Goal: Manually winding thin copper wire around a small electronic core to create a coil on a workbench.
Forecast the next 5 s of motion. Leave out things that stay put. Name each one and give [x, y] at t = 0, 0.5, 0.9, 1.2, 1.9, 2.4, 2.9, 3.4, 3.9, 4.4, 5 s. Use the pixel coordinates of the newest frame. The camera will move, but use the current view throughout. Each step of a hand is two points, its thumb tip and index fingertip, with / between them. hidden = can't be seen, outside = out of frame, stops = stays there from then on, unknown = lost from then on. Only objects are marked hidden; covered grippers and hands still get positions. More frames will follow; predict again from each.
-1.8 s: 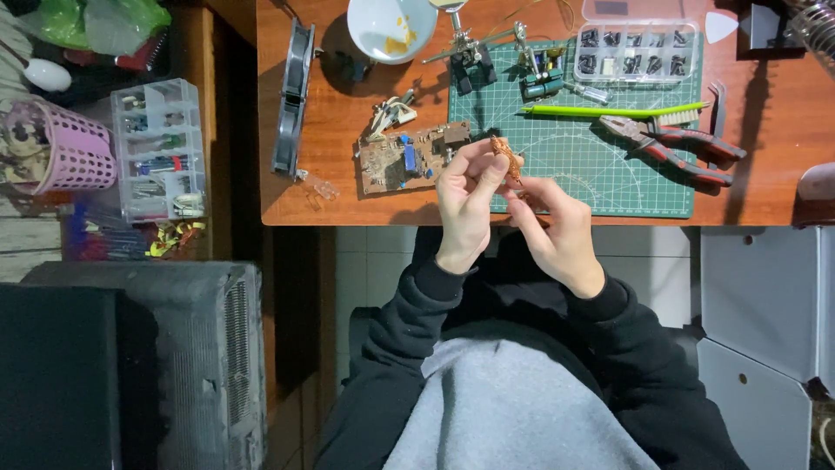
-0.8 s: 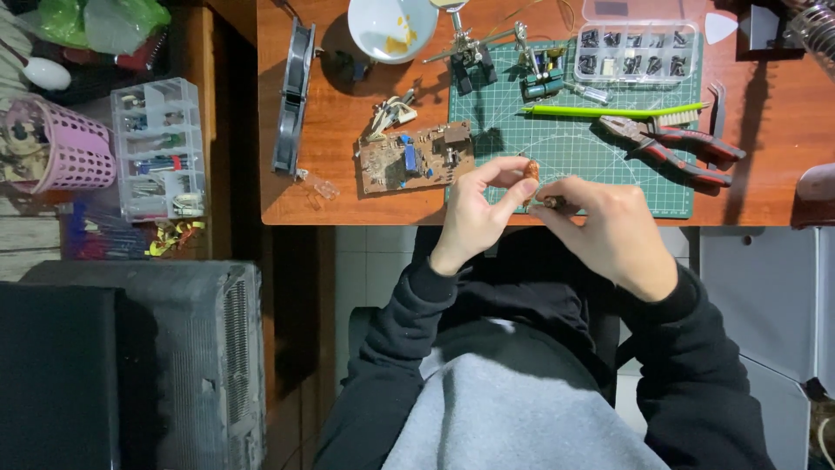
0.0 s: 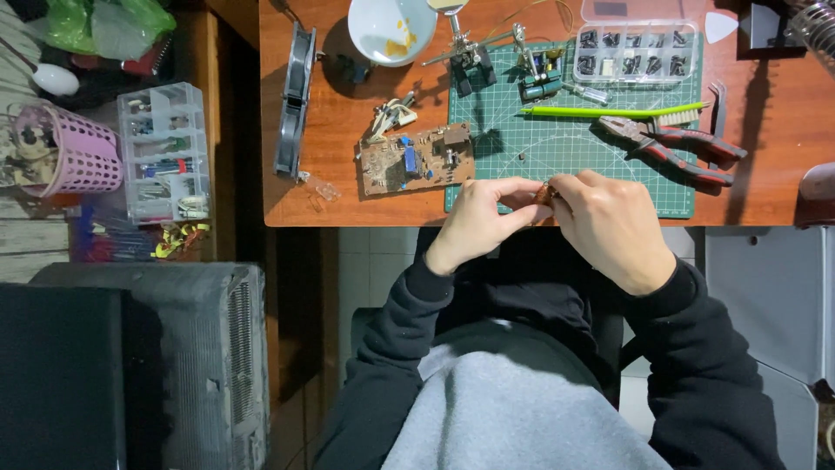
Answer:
copper wire bundle: [541, 197] [538, 198] [533, 192] [533, 198] [534, 218] [534, 224] [523, 205] [514, 171] [503, 161] [494, 163] [492, 163]
small coil core: [553, 193] [557, 194] [548, 186] [554, 196] [553, 205] hidden hidden hidden [530, 191] [519, 205] [507, 218]
left hand: [542, 210]/[551, 188] [541, 208]/[548, 186] [538, 204]/[547, 180] [532, 207]/[542, 191] [531, 228]/[547, 218] [537, 233]/[550, 217] [530, 210]/[523, 216] [529, 184]/[523, 160] [516, 171]/[509, 141] [496, 167]/[495, 143] [500, 169]/[490, 143]
right hand: [557, 199]/[559, 193] [565, 205]/[556, 186] [542, 205]/[545, 162] [543, 213]/[549, 195] [563, 208]/[550, 202] [557, 206]/[575, 226] [536, 194]/[558, 204] [536, 189]/[539, 205] [524, 195]/[516, 188] [508, 205]/[507, 193] [505, 214]/[492, 205]

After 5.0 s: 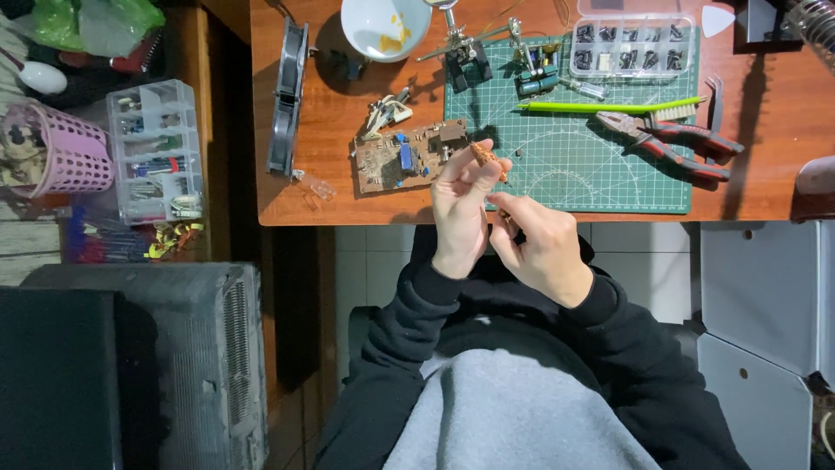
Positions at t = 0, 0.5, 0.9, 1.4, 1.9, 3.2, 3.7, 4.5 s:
copper wire bundle: [488, 161] [502, 163] [540, 188] [540, 203] [542, 201] [510, 157] [484, 152] [490, 150]
small coil core: [504, 215] [524, 212] [553, 199] hidden hidden hidden [524, 193] hidden
left hand: [496, 167]/[487, 140] [521, 177]/[506, 147] [544, 203]/[551, 181] [542, 216]/[557, 201] [537, 215]/[546, 200] [518, 173]/[512, 146] [485, 156]/[489, 129] [493, 158]/[492, 133]
right hand: [502, 212]/[489, 203] [517, 212]/[520, 215] [540, 204]/[560, 216] [556, 194]/[556, 203] [550, 177]/[545, 189] [524, 180]/[523, 179] [515, 191]/[512, 187] [507, 211]/[508, 219]

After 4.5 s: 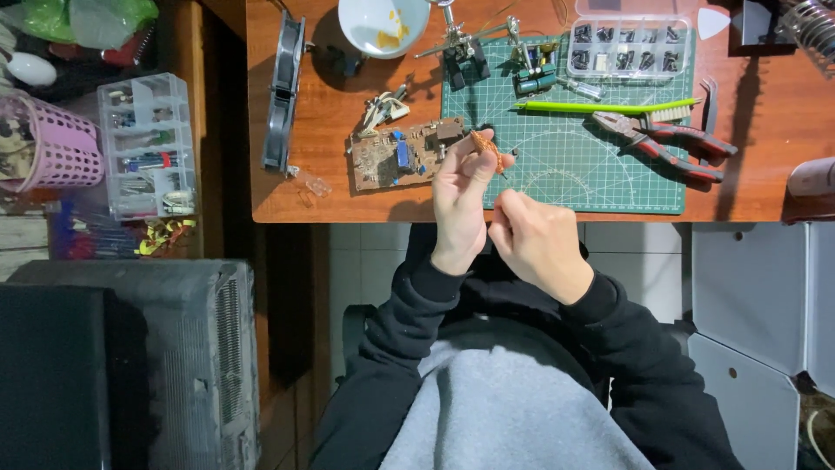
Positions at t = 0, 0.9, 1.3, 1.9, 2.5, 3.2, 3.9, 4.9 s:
copper wire bundle: [488, 149] [534, 185] [528, 181] [524, 176] [516, 169] [532, 196] [509, 173] [491, 145]
small coil core: hidden [549, 182] [551, 173] hidden hidden hidden [527, 210] hidden
left hand: [491, 156]/[490, 131] [536, 203]/[545, 175] [529, 192]/[545, 176] [520, 186]/[537, 167] [511, 179]/[520, 160] [527, 208]/[534, 188] [513, 185]/[513, 163] [490, 149]/[501, 125]
right hand: [504, 210]/[505, 218] [545, 194]/[571, 198] [536, 182]/[574, 194] [541, 173]/[543, 209] [542, 164]/[538, 194] [555, 121]/[555, 158] [509, 204]/[513, 203] [523, 184]/[513, 197]

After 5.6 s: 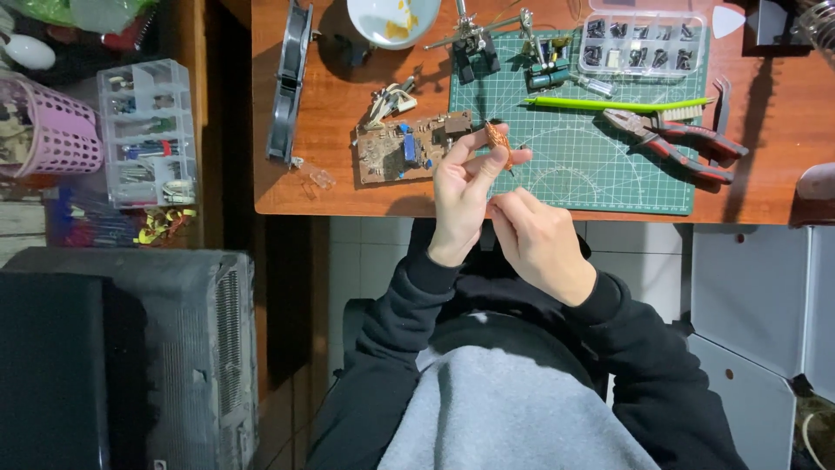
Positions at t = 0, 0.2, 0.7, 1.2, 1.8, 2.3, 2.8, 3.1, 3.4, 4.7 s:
copper wire bundle: [500, 142] [502, 144] [540, 182] [542, 193] [539, 198] [546, 208] [513, 151] [501, 142] [499, 142] [499, 154]
small coil core: hidden hidden [577, 192] [571, 176] [575, 153] [567, 144] [549, 189] hidden hidden hidden
left hand: [503, 152]/[505, 125] [510, 155]/[508, 129] [540, 199]/[546, 179] [538, 205]/[554, 194] [534, 206]/[557, 192] [543, 218]/[546, 220] [516, 164]/[514, 143] [507, 153]/[509, 129] [503, 151]/[510, 128] [489, 150]/[506, 131]
right hand: [496, 205]/[494, 212] [502, 210]/[501, 215] [566, 196]/[566, 196] [564, 195]/[558, 183] [562, 167]/[557, 169] [554, 155]/[558, 157] [528, 186]/[536, 187] [518, 180]/[519, 172] [515, 183]/[518, 204] [506, 190]/[509, 196]

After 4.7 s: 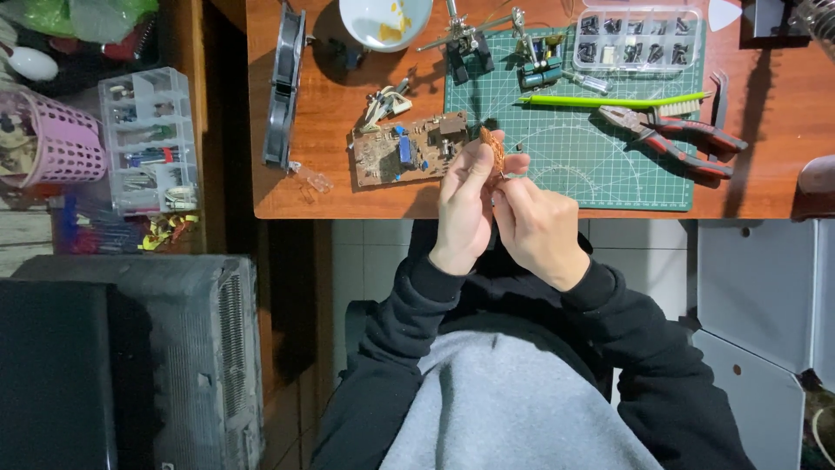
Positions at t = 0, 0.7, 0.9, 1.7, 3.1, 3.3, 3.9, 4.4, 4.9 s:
copper wire bundle: [493, 154] [525, 170] [534, 182] [538, 188] [510, 146] [510, 147] [498, 151] stops
small coil core: hidden [541, 199] [545, 192] [564, 160] hidden hidden hidden hidden hidden
left hand: [483, 151]/[500, 132] [529, 179]/[534, 155] [536, 194]/[544, 170] [533, 195]/[553, 180] [510, 153]/[521, 129] [509, 156]/[521, 132] [491, 153]/[506, 132] [495, 154]/[505, 135] [495, 150]/[500, 138]
right hand: [502, 190]/[505, 196] [523, 196]/[539, 207] [549, 163]/[563, 190] [558, 171]/[558, 170] [529, 177]/[520, 193] [530, 182]/[526, 202] [522, 198]/[511, 209] [509, 200]/[513, 212] [505, 204]/[514, 219]

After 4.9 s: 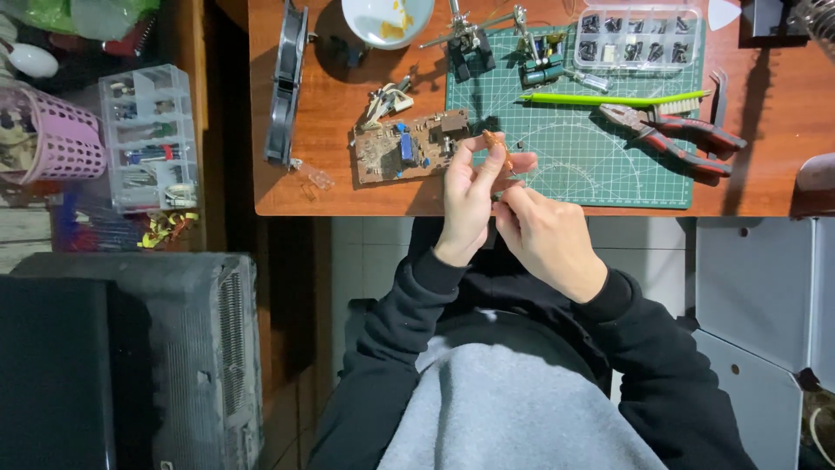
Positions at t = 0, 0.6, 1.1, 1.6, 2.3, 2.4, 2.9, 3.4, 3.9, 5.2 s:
copper wire bundle: [498, 150] [496, 152] [505, 155] [541, 169] [542, 172] [540, 174] [534, 180] [524, 170] [522, 166] [538, 202]
small coil core: hidden hidden hidden hidden hidden hidden hidden hidden [540, 173] [565, 143]
left hand: [498, 148]/[502, 135] [491, 148]/[500, 141] [511, 151]/[507, 145] [535, 179]/[548, 162] [531, 197]/[547, 171] [532, 193]/[549, 170] [534, 192]/[545, 172] [522, 186]/[529, 159] [525, 180]/[528, 150] [530, 204]/[563, 192]
right hand: [507, 202]/[515, 217] [519, 202]/[529, 214] [505, 203]/[515, 217] [529, 183]/[549, 208] [524, 175]/[564, 203] [528, 165]/[561, 201] [542, 159]/[547, 199] [533, 171]/[531, 198] [532, 189]/[543, 157] [560, 150]/[553, 138]

